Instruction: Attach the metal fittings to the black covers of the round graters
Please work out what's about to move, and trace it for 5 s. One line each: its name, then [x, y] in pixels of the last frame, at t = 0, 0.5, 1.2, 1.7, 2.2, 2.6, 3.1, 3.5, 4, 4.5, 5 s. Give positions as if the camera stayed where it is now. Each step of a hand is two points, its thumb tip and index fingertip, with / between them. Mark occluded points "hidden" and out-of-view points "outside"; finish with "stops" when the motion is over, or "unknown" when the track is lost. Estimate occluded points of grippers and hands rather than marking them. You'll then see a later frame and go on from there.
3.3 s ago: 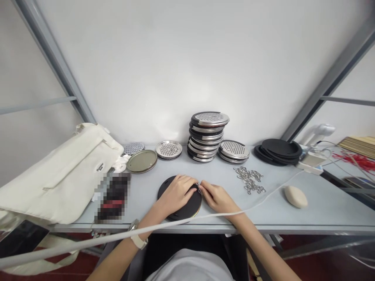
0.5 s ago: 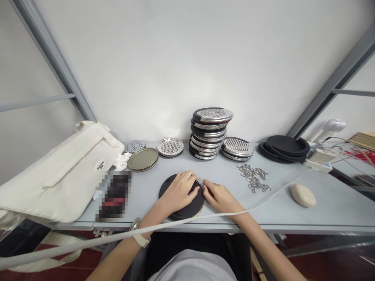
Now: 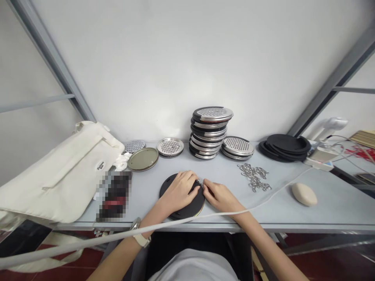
right hand: [204, 187]/[204, 192] [204, 187]/[204, 192] [203, 187]/[204, 192] [204, 185]/[203, 190] [204, 183]/[199, 182] stops

